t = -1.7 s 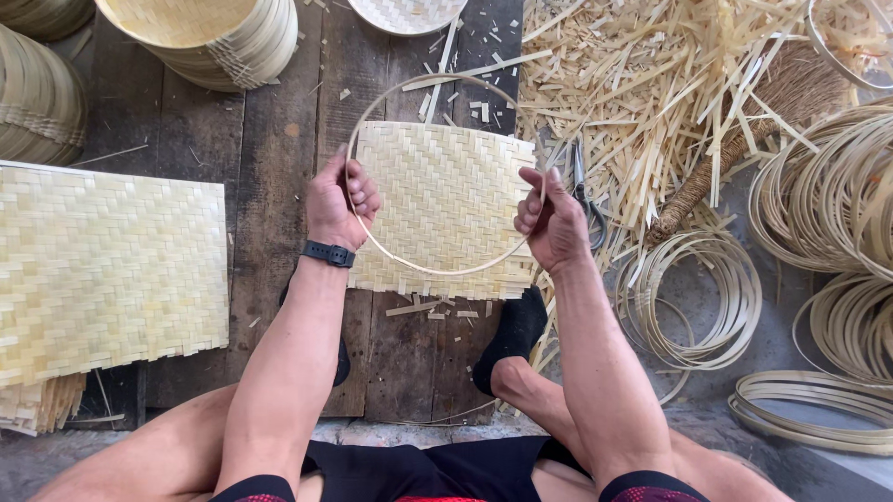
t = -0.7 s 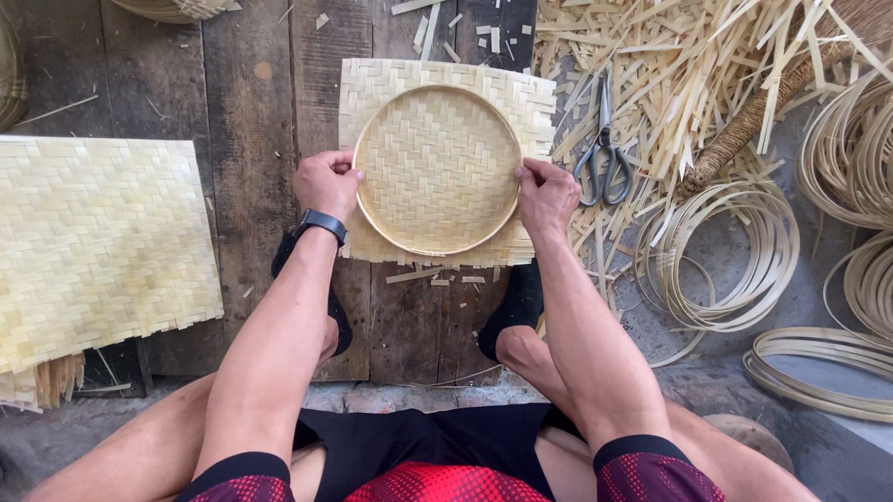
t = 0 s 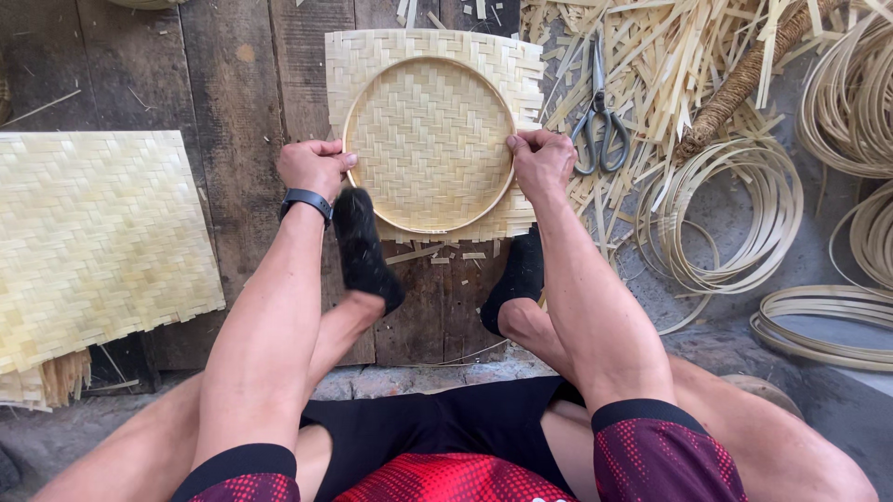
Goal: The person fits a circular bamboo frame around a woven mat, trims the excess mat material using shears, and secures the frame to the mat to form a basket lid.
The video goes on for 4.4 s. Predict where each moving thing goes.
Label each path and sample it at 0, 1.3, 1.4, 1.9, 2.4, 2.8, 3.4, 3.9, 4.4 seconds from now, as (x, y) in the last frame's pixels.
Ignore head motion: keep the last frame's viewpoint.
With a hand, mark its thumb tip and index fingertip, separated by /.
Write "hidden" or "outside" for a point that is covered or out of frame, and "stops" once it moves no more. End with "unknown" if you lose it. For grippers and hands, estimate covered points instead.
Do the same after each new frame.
woven bamboo mat: (433, 137) (437, 124) (436, 123) (435, 124) (430, 134) (424, 140) (427, 141) (427, 158) (429, 156)
left hand: (351, 158)/(340, 146) (437, 56)/(433, 48) (435, 56)/(430, 51) (432, 49)/(431, 50) (428, 41)/(418, 65) (430, 46)/(416, 64) (374, 34)/(356, 15) (351, 89)/(358, 120) (346, 116)/(360, 134)
right hand: (511, 136)/(520, 134) (390, 224)/(393, 165) (391, 224)/(392, 169) (397, 219)/(399, 168) (451, 54)/(452, 56) (479, 66)/(484, 95) (382, 48)/(393, 54) (359, 81)/(395, 81) (349, 102)/(370, 109)

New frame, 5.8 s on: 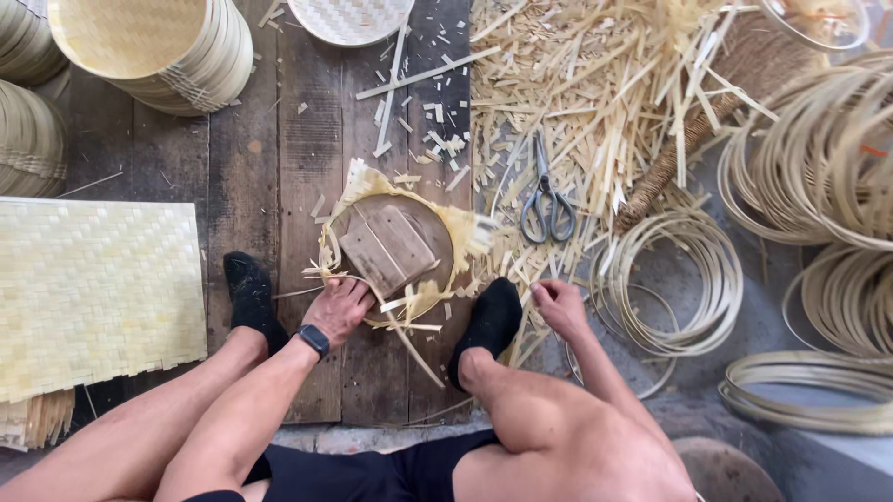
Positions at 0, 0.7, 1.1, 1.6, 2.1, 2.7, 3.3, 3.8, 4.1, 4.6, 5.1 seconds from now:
thin bamboo hoop: (392, 258) (391, 230) (407, 237) stops
woven bamboo mat: (396, 251) (397, 228) (411, 236) (414, 237) (409, 243) (407, 249) (407, 238) stops
round wooden mold with block handle: (392, 250) (393, 228) (408, 235) stops
metal shears: (544, 192) (550, 216) (535, 250) (499, 232) (503, 227) (484, 213) (495, 216) (498, 216) (487, 214) (491, 215) (501, 221)
left hand: (358, 306)/(371, 290) (418, 275)/(398, 192) (416, 286)/(434, 203) (444, 251)/(403, 190) (434, 270)/(422, 199) (416, 290)/(447, 218) (441, 272)/(419, 195) (427, 287)/(438, 212) (426, 284)/(436, 214) (444, 269)/(411, 195) (425, 283)/(428, 207)
right hand: (534, 286)/(535, 287) (545, 246)/(555, 237) (522, 262)/(550, 270) (518, 238)/(527, 241) (516, 235)/(532, 232) (505, 222)/(519, 211) (518, 224)/(529, 222) (512, 224)/(526, 216) (510, 224)/(515, 216) (511, 218)/(526, 219) (512, 221)/(521, 213)

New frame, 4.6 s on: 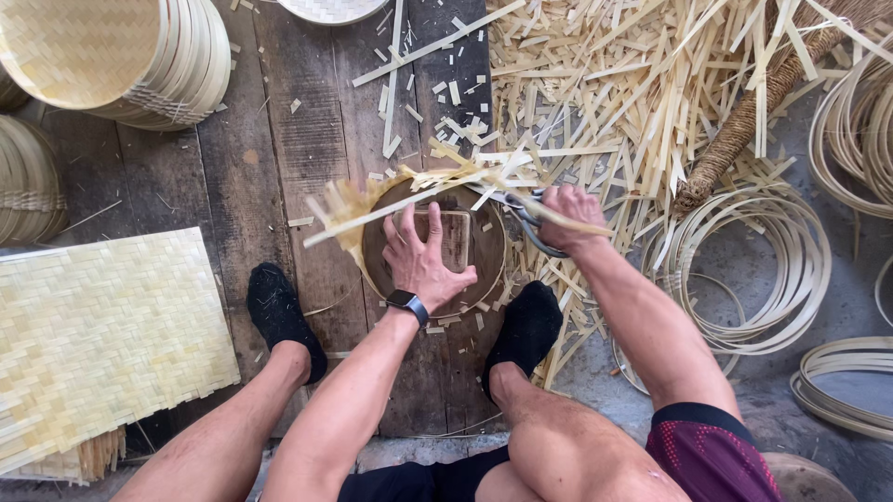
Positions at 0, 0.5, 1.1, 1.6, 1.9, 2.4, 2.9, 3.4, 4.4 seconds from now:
metal shears: (522, 208) (534, 213) (534, 230) (525, 230) (543, 222) (535, 232) (534, 222) (586, 157) (620, 169)
left hand: (472, 274)/(431, 199) (453, 289)/(451, 209) (480, 246)/(426, 195) (474, 275)/(454, 206) (461, 287)/(463, 218) (449, 302)/(474, 238) (430, 311)/(473, 253) (435, 306)/(469, 247) (451, 185)/(438, 186)
right hand: (545, 209)/(562, 208) (546, 212)/(556, 202) (539, 213)/(557, 184) (522, 220)/(552, 187) (549, 216)/(564, 202) (531, 224)/(559, 192) (523, 218)/(548, 197) (572, 160)/(590, 165) (503, 238)/(506, 240)

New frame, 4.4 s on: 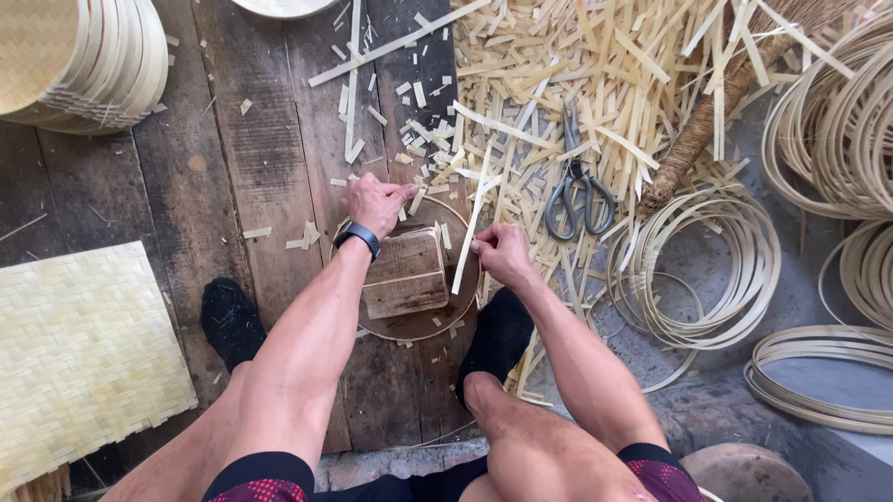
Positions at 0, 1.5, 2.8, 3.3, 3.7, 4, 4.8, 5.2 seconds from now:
thin bamboo hoop: (406, 266) (432, 223) (405, 219) (390, 218) (268, 219) (310, 237) (407, 232) (356, 183)
woven bamboo mat: hidden hidden (396, 216) (385, 222) (265, 222) (306, 240) (406, 232) (352, 184)
round wooden mold with block handle: (406, 269) (423, 217) (431, 212) (452, 221) (452, 226) (447, 238) (433, 238) (425, 238)
left hand: (418, 192)/(404, 193) (374, 252)/(383, 255) (370, 244)/(373, 204) (333, 220)/(344, 192) (151, 180)/(186, 204) (200, 183)/(223, 186) (497, 279)/(482, 240) (336, 259)/(343, 241)
right hand: (475, 243)/(478, 245) (491, 249)/(485, 260) (403, 249)/(482, 171) (458, 258)/(474, 212) (501, 239)/(461, 224) (508, 240)/(475, 231) (513, 277)/(505, 270) (511, 276)/(503, 270)

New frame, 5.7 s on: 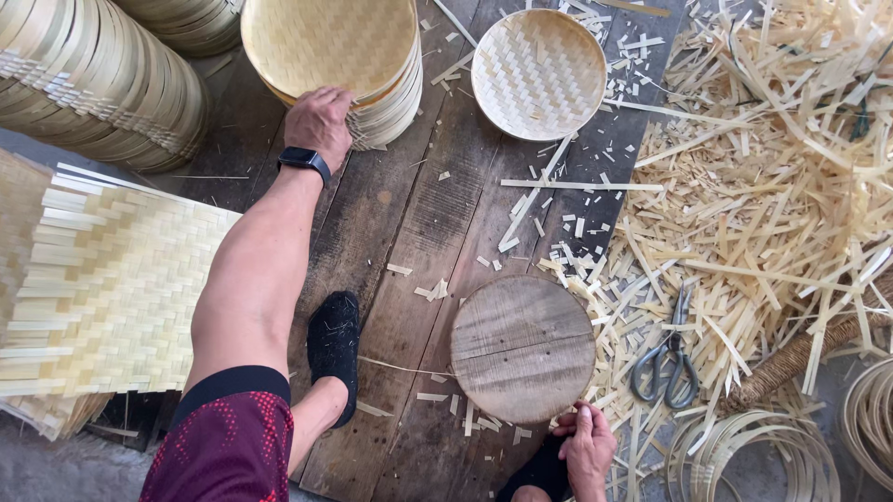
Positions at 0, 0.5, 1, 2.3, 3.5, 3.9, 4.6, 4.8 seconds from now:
thin bamboo hoop: (329, 28) (335, 33) (359, 77) stops
woven bamboo mat: (329, 28) (335, 33) (353, 76) stops
woven bamboo mat: (119, 286) (119, 286) (174, 267) (506, 331) stops
left hand: (336, 106)/(350, 93) (342, 113)/(353, 102) (100, 238)/outside (448, 322)/(441, 317) (482, 410)/(508, 366) (485, 413)/(508, 366) (479, 404)/(505, 361) (488, 401)/(514, 358)
right hand: (585, 410)/(575, 404) (585, 406)/(576, 400) (582, 404)/(573, 398) (581, 374)/(585, 372) (576, 368)/(582, 364) (650, 407)/(657, 404) outside outside

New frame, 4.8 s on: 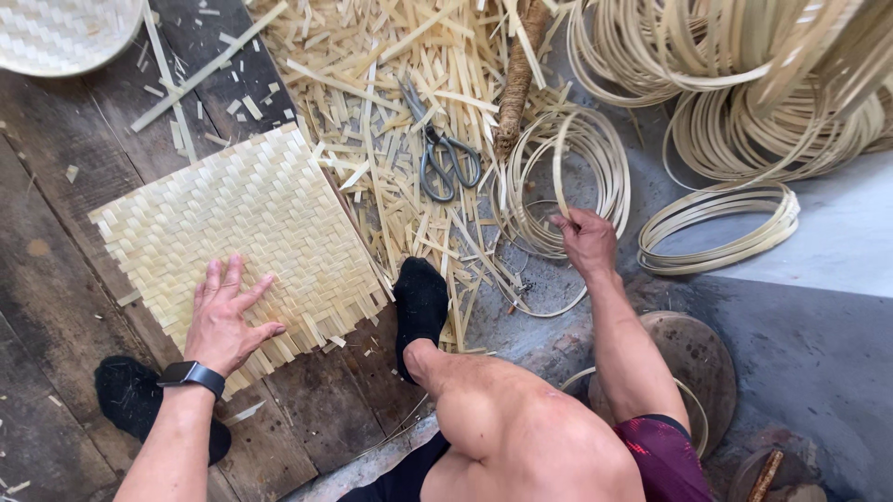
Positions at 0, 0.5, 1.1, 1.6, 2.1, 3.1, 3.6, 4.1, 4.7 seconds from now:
thin bamboo hoop: (569, 170) (333, 310) (307, 378) (147, 226) (200, 271) (249, 267) (253, 264) (257, 266) (248, 254)
left hand: (284, 330)/(271, 279) (240, 241)/(265, 233) (70, 258)/(157, 324) outside/(4, 294) (26, 265)/(62, 289) (161, 300)/(155, 292) (177, 301)/(165, 298) (178, 299)/(167, 297) (208, 182)/(201, 176)
right hand: (553, 220)/(557, 211) (348, 232)/(335, 179) (185, 311)/(160, 310) (305, 140)/(284, 177) (286, 176)/(296, 207) (327, 228)/(333, 219) (329, 228)/(336, 219) (333, 233)/(341, 224) (299, 331)/(228, 284)

